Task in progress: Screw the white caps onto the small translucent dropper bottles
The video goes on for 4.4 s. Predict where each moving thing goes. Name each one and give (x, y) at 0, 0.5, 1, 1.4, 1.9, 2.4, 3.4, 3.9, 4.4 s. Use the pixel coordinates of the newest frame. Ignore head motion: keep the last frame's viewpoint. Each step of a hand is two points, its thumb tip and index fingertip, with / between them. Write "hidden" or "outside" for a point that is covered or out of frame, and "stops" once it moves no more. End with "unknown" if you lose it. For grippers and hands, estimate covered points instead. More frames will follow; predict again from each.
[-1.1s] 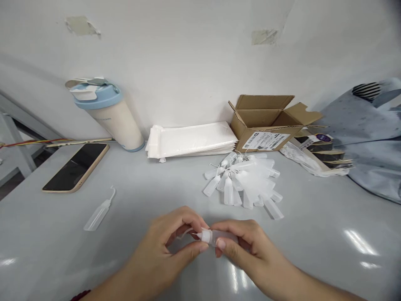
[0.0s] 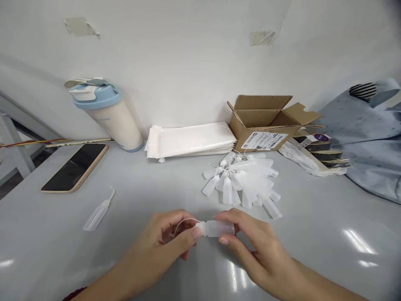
translucent dropper bottle with white cap: (216, 228) (215, 232) (218, 232) (216, 235) (215, 233) (216, 233) (225, 214) (250, 179) hidden
left hand: (201, 225)/(199, 243) (198, 240)/(205, 238) (204, 234)/(198, 255) (198, 243)/(204, 248) (201, 241)/(205, 243) (205, 237)/(190, 269) (188, 217)/(188, 242) (184, 208)/(181, 225) (113, 194)/(106, 195)
right hand: (223, 235)/(213, 224) (223, 219)/(219, 240) (227, 235)/(214, 225) (220, 220)/(224, 247) (220, 217)/(225, 244) (225, 239)/(211, 228) (235, 219)/(226, 207) (244, 186)/(237, 180) (239, 205)/(229, 205)

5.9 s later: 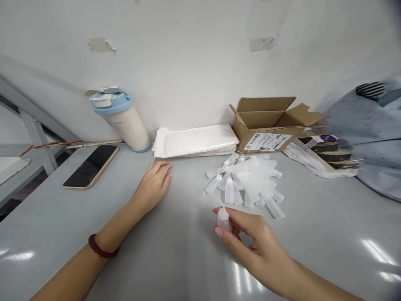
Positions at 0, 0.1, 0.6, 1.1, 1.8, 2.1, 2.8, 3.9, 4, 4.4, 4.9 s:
translucent dropper bottle: (224, 222) (224, 221) (224, 220) (221, 219) (215, 235) (217, 238) (214, 247) (225, 248) (224, 235) (217, 232) (219, 229)
small white nozzle cap: hidden (163, 182) (140, 193) (162, 198) (200, 226) (200, 231) (205, 245) (211, 244) (206, 238) (202, 231) (204, 232)
left hand: (174, 174)/(174, 165) (172, 177)/(173, 167) (149, 195)/(151, 189) (166, 201)/(163, 204) (205, 232)/(203, 238) (205, 236)/(199, 247) (207, 255)/(193, 270) (206, 254)/(209, 261) (205, 245)/(204, 255) (206, 230)/(196, 263) (202, 240)/(201, 255)
right hand: (219, 228)/(229, 244) (219, 227)/(229, 243) (221, 226)/(219, 231) (218, 228)/(230, 242) (215, 240)/(210, 235) (215, 241)/(212, 239) (215, 253)/(220, 255) (213, 229)/(222, 238) (213, 234)/(220, 238) (225, 241)/(213, 225) (219, 227)/(216, 238)

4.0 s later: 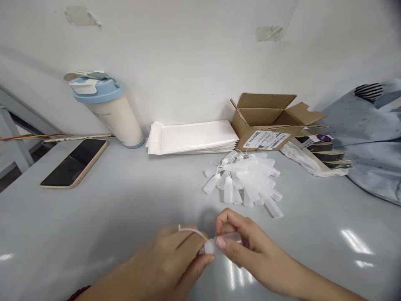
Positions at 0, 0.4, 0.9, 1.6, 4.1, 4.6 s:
translucent dropper bottle: (227, 241) (220, 239) (221, 235) (222, 238) (216, 230) (223, 233)
small white nozzle cap: (209, 247) (205, 239) (206, 240) (203, 239) hidden (208, 232)
left hand: (205, 251)/(204, 260) (206, 234)/(196, 270) (202, 246)/(201, 261) (205, 233)/(192, 269) (201, 225)/(190, 259) (202, 224)/(198, 244)
right hand: (214, 238)/(220, 242) (227, 246)/(215, 229) (220, 231)/(216, 242) (225, 244)/(211, 228) (226, 257)/(218, 232) (216, 238)/(211, 244)

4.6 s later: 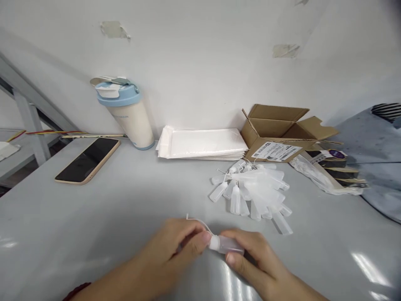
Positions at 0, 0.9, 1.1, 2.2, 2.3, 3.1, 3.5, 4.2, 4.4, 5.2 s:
translucent dropper bottle: (229, 246) (235, 230) (234, 229) (232, 235) (232, 235) (233, 236) (232, 236) stops
small white nozzle cap: (214, 242) (220, 225) (219, 222) (216, 229) (217, 230) (216, 231) (216, 231) (215, 232) stops
left hand: (208, 234)/(203, 254) (198, 216)/(200, 222) (201, 216)/(200, 219) (206, 222)/(203, 229) (206, 222)/(203, 229) (205, 221)/(203, 228) (204, 222)/(202, 229) (203, 223)/(200, 230) (202, 226)/(199, 234) (206, 228)/(202, 243)
right hand: (223, 251)/(216, 256) (230, 231)/(218, 240) (230, 229)/(222, 241) (226, 235)/(224, 255) (226, 236)/(225, 256) (227, 235)/(230, 261) (227, 235)/(226, 259) (224, 236)/(221, 255) (221, 237)/(217, 252) (219, 242)/(215, 247)

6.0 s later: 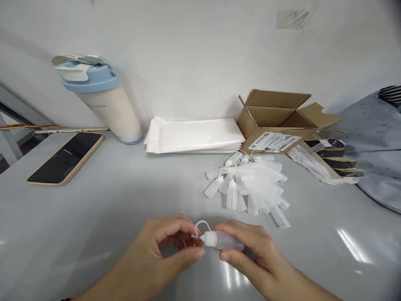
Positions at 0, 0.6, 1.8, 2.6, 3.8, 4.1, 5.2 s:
translucent dropper bottle with white cap: hidden hidden hidden hidden (219, 222) (220, 225) (222, 232)
translucent dropper bottle: (227, 241) (229, 250) (179, 206) (169, 200) stops
small white nozzle cap: (210, 239) (209, 247) (168, 199) (162, 191) stops
left hand: (204, 246)/(201, 248) (201, 239)/(195, 264) (166, 187)/(153, 206) (155, 183)/(154, 182) (190, 225)/(190, 239) (189, 222)/(188, 231) (188, 226)/(192, 235)
right hand: (219, 254)/(204, 239) (219, 258)/(207, 248) (233, 200)/(235, 183) (238, 200)/(237, 191) (235, 235)/(229, 246) (235, 238)/(229, 252) (232, 243)/(222, 232)

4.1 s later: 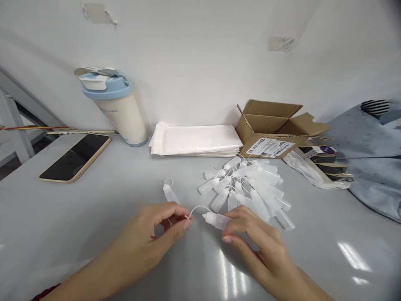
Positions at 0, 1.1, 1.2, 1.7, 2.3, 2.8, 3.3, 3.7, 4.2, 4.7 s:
translucent dropper bottle with white cap: (218, 221) (220, 228) (219, 229) (219, 229) (219, 233) (218, 239) (218, 234) (217, 238) (218, 241) (226, 226)
left hand: (190, 218)/(188, 228) (189, 222)/(193, 231) (189, 222)/(193, 231) (188, 224)/(194, 234) (188, 228)/(191, 242) (188, 237)/(197, 242) (192, 234)/(193, 244) (193, 236)/(193, 251) (197, 239)/(197, 258) (196, 235)/(200, 241)
right hand: (232, 233)/(226, 244) (229, 237)/(220, 226) (228, 237)/(220, 226) (230, 238)/(220, 227) (230, 242)/(220, 231) (227, 245)/(217, 236) (229, 241)/(217, 234) (230, 243)/(218, 237) (229, 245)/(219, 244) (237, 231)/(227, 225)

